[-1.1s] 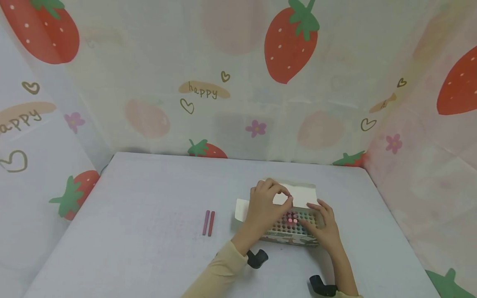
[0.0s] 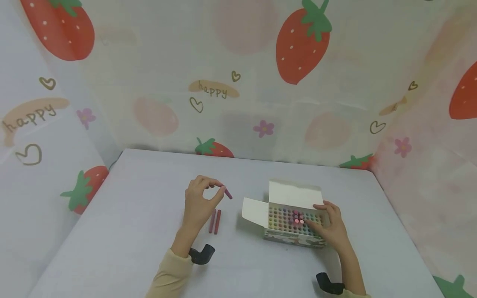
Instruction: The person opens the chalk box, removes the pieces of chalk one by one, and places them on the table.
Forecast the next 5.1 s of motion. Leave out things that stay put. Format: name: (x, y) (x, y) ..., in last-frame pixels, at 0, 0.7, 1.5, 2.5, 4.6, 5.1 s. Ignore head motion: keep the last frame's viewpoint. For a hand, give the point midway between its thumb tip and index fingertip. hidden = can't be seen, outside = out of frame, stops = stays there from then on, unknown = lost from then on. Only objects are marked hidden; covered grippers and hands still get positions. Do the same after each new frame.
magenta chalk stick: (227, 193) (205, 220) stops
left hand: (222, 185) (204, 202) (207, 202) (209, 202) (294, 206) (295, 207)

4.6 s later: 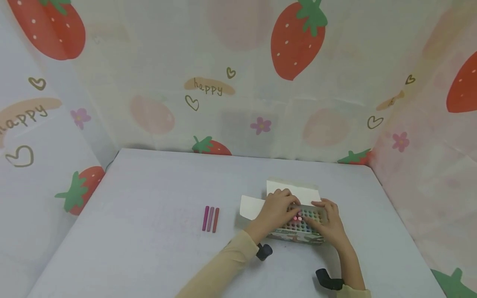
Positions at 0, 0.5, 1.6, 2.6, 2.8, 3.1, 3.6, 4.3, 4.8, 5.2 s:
dark purple-magenta chalk stick: hidden hidden hidden (275, 207) (263, 209) (248, 211) (225, 206) (201, 216) (198, 221) (198, 220)
left hand: (292, 203) (293, 204) (297, 198) (270, 194) (260, 195) (246, 195) (222, 192) (202, 200) stops

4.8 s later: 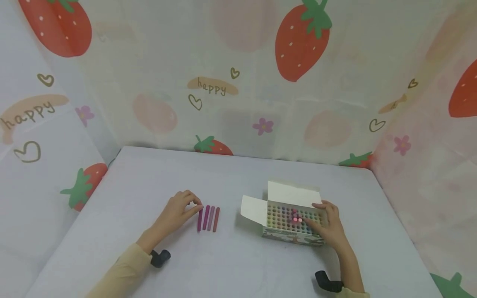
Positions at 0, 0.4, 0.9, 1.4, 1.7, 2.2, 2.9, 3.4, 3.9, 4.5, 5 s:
left hand: (202, 203) (202, 201) (203, 200) (204, 200) (205, 200) (212, 197) (246, 200) (272, 210) (289, 210) (296, 210) (295, 210)

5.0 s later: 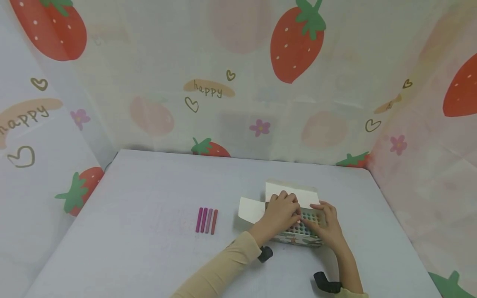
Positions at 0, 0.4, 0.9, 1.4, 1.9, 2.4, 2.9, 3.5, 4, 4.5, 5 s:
mauve chalk stick: hidden hidden hidden (281, 208) (255, 202) (224, 201) (200, 207) (192, 219) stops
left hand: (293, 211) (296, 207) (295, 203) (276, 196) (248, 189) (219, 188) (198, 195) (193, 201) (196, 201) stops

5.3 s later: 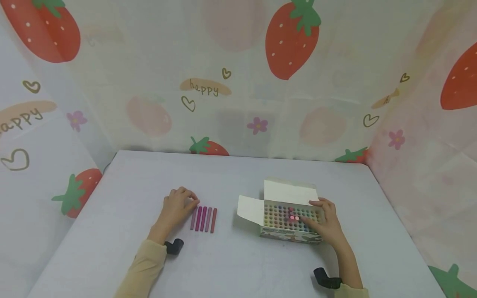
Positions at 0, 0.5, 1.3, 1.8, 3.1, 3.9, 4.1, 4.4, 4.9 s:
light pink chalk stick: (297, 219) (297, 219) (297, 219) (297, 219) (302, 213) (273, 206) (262, 204) (249, 203) (228, 206)
left hand: (198, 197) (214, 189) (253, 198) (282, 211) (294, 206) (268, 198) (258, 196) (245, 194) (226, 198)

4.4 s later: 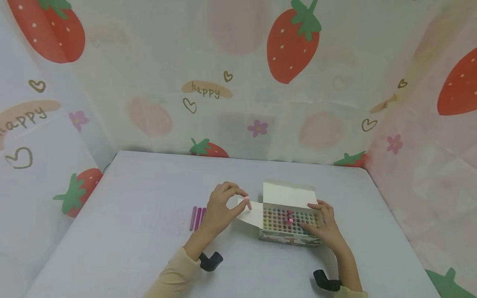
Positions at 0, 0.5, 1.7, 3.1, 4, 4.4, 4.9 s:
light pink chalk stick: (248, 204) (227, 207) (187, 221) (186, 217) stops
left hand: (244, 196) (226, 199) (188, 211) (189, 201) (191, 209) stops

